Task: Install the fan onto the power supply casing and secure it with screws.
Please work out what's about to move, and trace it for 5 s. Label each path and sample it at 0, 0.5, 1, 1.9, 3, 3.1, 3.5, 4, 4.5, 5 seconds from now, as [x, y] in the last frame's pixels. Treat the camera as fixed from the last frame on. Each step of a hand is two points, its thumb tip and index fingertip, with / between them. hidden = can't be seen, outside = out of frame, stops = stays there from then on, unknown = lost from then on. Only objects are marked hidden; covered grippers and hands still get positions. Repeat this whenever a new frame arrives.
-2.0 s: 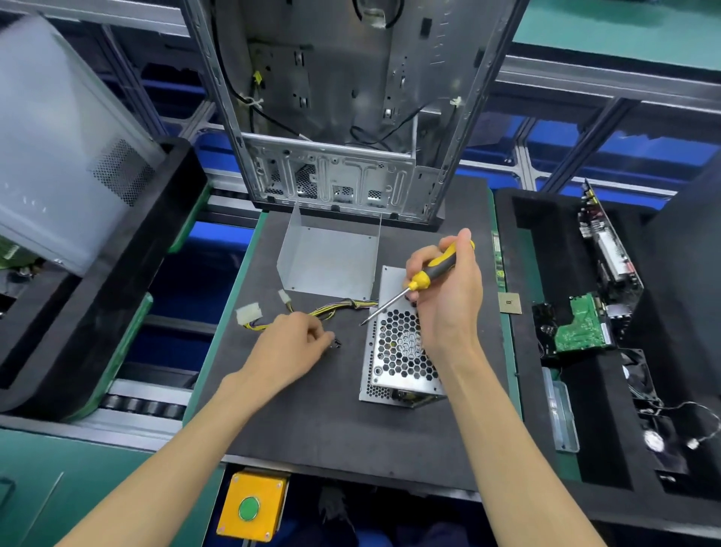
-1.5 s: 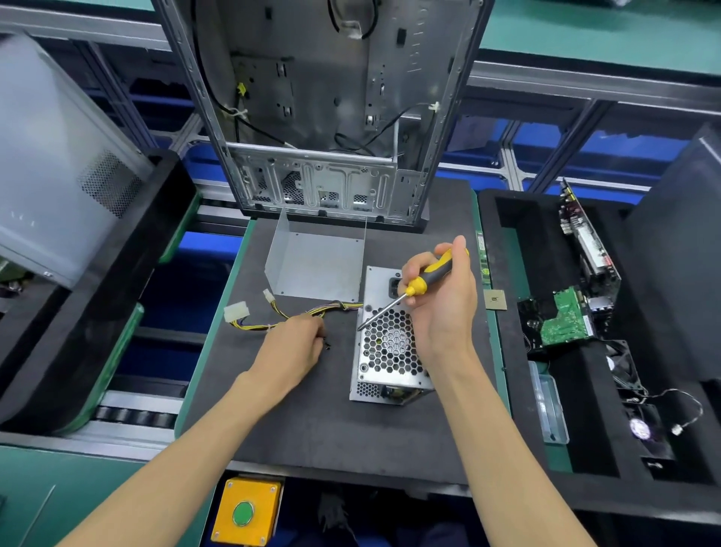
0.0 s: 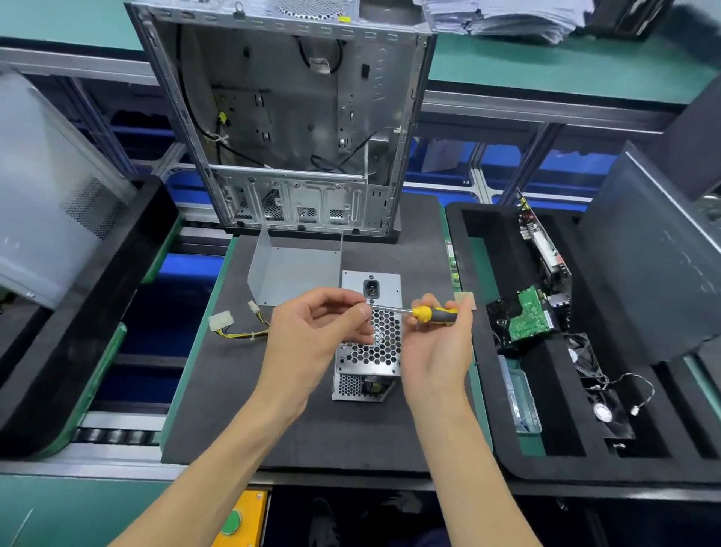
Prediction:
yellow and black screwdriver: [422, 314] [435, 288] [390, 286] [331, 309] [336, 318] [339, 315] [331, 322] [329, 332] [330, 332] [333, 318]
perforated metal power supply casing: [372, 338] [372, 338] [369, 341] [359, 346] [357, 345] [355, 346] [353, 354] [351, 350] [357, 348] [366, 347]
small black screw: [370, 305] [373, 275] [338, 357] hidden hidden hidden hidden hidden hidden hidden
left hand: [364, 310]/[362, 304] [348, 298]/[344, 285] [352, 376]/[344, 366] [348, 373]/[344, 365] [344, 373]/[342, 369] [344, 373]/[343, 370] [347, 373]/[343, 369] [342, 377]/[342, 372] [342, 374]/[340, 372] [345, 372]/[340, 369]
right hand: [460, 295]/[447, 306] [471, 269]/[470, 281] [392, 252]/[393, 268] [335, 263]/[304, 285] [327, 273]/[312, 280] [319, 276]/[315, 282] [308, 285]/[308, 291] [307, 298]/[307, 292] [320, 277]/[284, 307] [313, 286]/[305, 281]

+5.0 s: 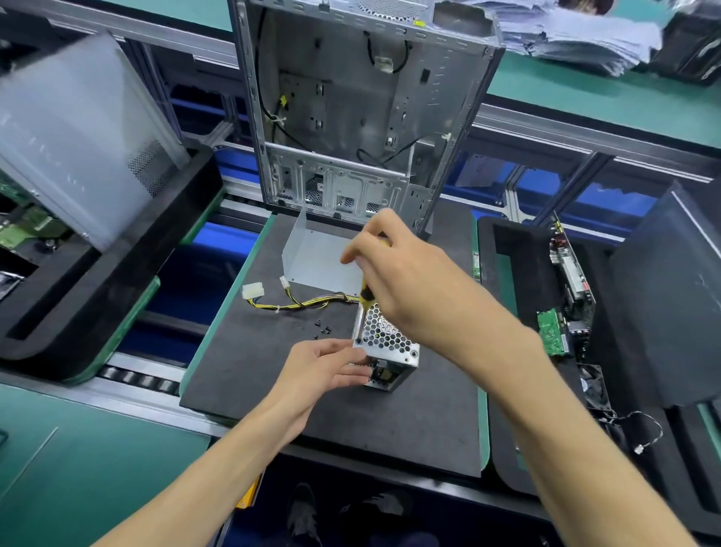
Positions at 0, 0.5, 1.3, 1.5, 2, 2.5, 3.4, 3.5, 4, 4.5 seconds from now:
yellow and black screwdriver: [367, 293] [366, 310] hidden hidden hidden hidden hidden hidden hidden hidden
perforated metal power supply casing: [384, 335] [386, 337] [385, 351] [388, 352] [388, 345] [388, 347] [389, 354] [390, 352] [386, 352] [384, 353]
right hand: [355, 260]/[346, 256] [347, 279]/[383, 283] [351, 300]/[376, 292] [366, 295]/[377, 294] [372, 300]/[380, 309] [377, 301]/[381, 310] [373, 292]/[377, 297] [377, 291]/[381, 298] [362, 282]/[362, 289] [365, 310]/[376, 323]

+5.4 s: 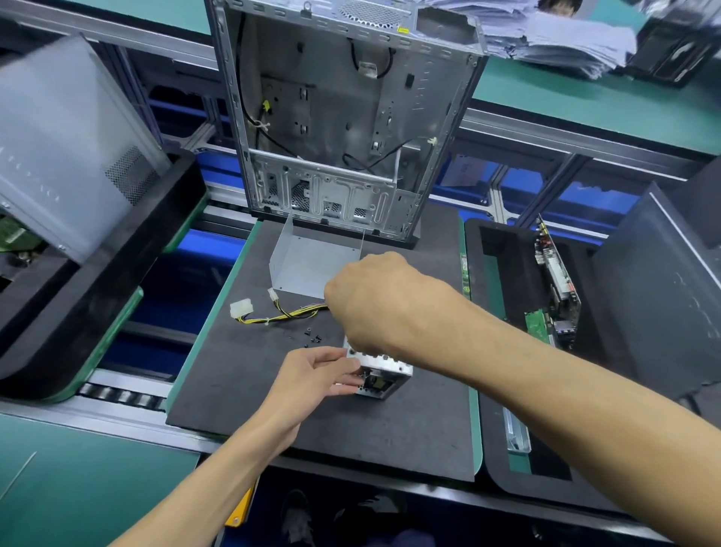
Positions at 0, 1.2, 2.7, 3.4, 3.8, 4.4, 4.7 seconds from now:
yellow and black screwdriver: hidden hidden [371, 294] [375, 297] [386, 299] [485, 300] [485, 301]
perforated metal power supply casing: [380, 363] [381, 345] [398, 327] stops
small black screw: hidden hidden hidden [337, 250] [351, 252] [419, 322] [424, 328]
left hand: [356, 360]/[354, 359] [354, 361]/[354, 358] [313, 279]/[318, 280] [332, 243]/[335, 242] [347, 244]/[344, 229] [416, 322]/[421, 323] [420, 328]/[422, 328]
right hand: [358, 309]/[360, 317] [372, 319]/[391, 325] [361, 295]/[364, 296] [363, 300]/[363, 296] [374, 300]/[372, 297] [508, 280]/[488, 282] [511, 272]/[487, 285]

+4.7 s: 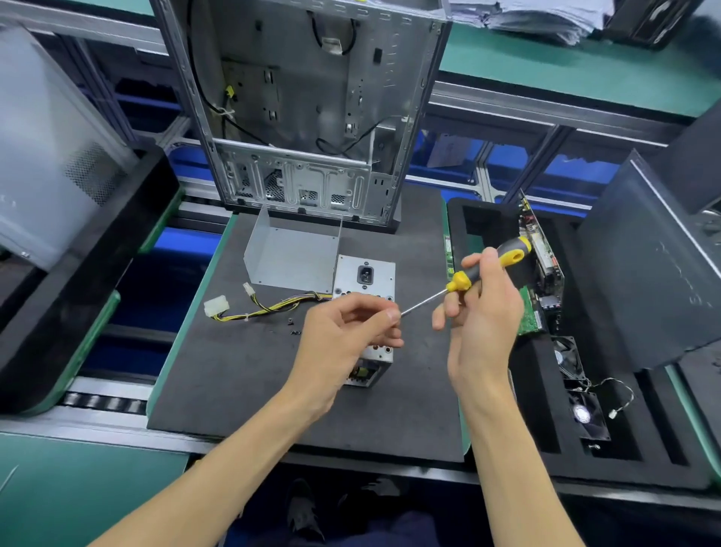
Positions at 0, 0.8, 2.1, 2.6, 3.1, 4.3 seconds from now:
yellow and black screwdriver: [460, 282] [428, 252] [405, 223] [410, 231] [416, 239] hidden
small black screw: [399, 315] [395, 291] hidden hidden hidden hidden
left hand: [395, 315]/[396, 315] [380, 330]/[371, 301] [420, 220]/[415, 215] [424, 229]/[449, 219] [428, 231]/[455, 206] [444, 234]/[463, 222]
right hand: [484, 251]/[460, 266] [436, 223]/[428, 245] [389, 246]/[391, 251] [398, 256]/[398, 234] [398, 260]/[398, 245] [403, 262]/[406, 250]

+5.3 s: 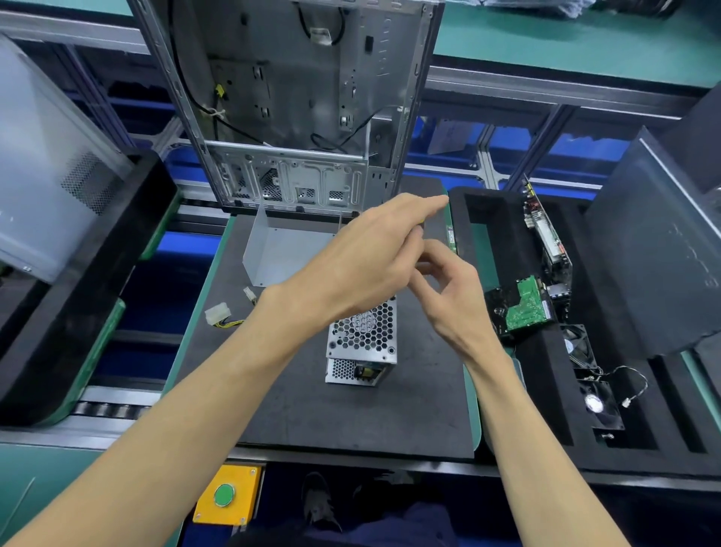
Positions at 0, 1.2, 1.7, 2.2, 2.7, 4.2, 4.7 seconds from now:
yellow and black screwdriver: hidden [409, 250] [400, 247] [384, 257] [386, 257] [432, 274] [434, 283]
left hand: [419, 229]/[444, 201] [427, 250]/[435, 208] [275, 339]/[288, 337] [285, 326]/[291, 324] [292, 321]/[291, 322] [372, 289]/[377, 282] [378, 296]/[380, 291]
right hand: [400, 264]/[398, 255] [400, 270]/[399, 267] [394, 240]/[396, 253] [381, 249]/[379, 258] [382, 250]/[380, 261] [430, 263]/[422, 269] [435, 271]/[424, 277]

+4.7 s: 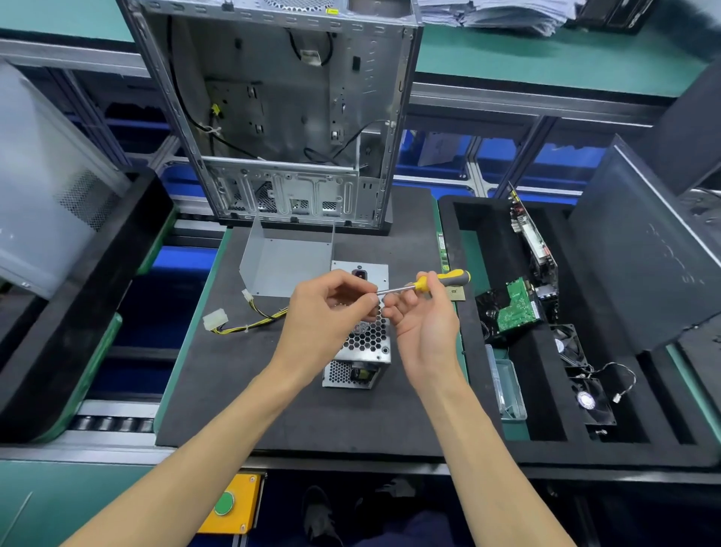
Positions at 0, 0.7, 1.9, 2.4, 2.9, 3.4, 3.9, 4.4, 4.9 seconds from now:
yellow and black screwdriver: [424, 284] [426, 298] [405, 302] [405, 288] [393, 281] [409, 293] [405, 297] [401, 301] [395, 296]
perforated metal power supply casing: [363, 333] [361, 326] [366, 351] stops
small black screw: [377, 293] [382, 350] hidden hidden hidden hidden hidden hidden hidden
left hand: [371, 298]/[373, 292] [386, 356]/[386, 327] [416, 278]/[429, 259] [415, 280]/[437, 249] [419, 275]/[432, 254] [445, 298]/[424, 278] [411, 287]/[393, 282] [413, 314]/[414, 294] [413, 308]/[415, 295]
right hand: [425, 273]/[414, 278] [415, 299]/[412, 299] [377, 318]/[384, 322] [385, 303]/[388, 294] [380, 294]/[394, 290] [387, 307]/[374, 316] [379, 316]/[390, 337] [373, 324]/[378, 349] [372, 318]/[380, 332]

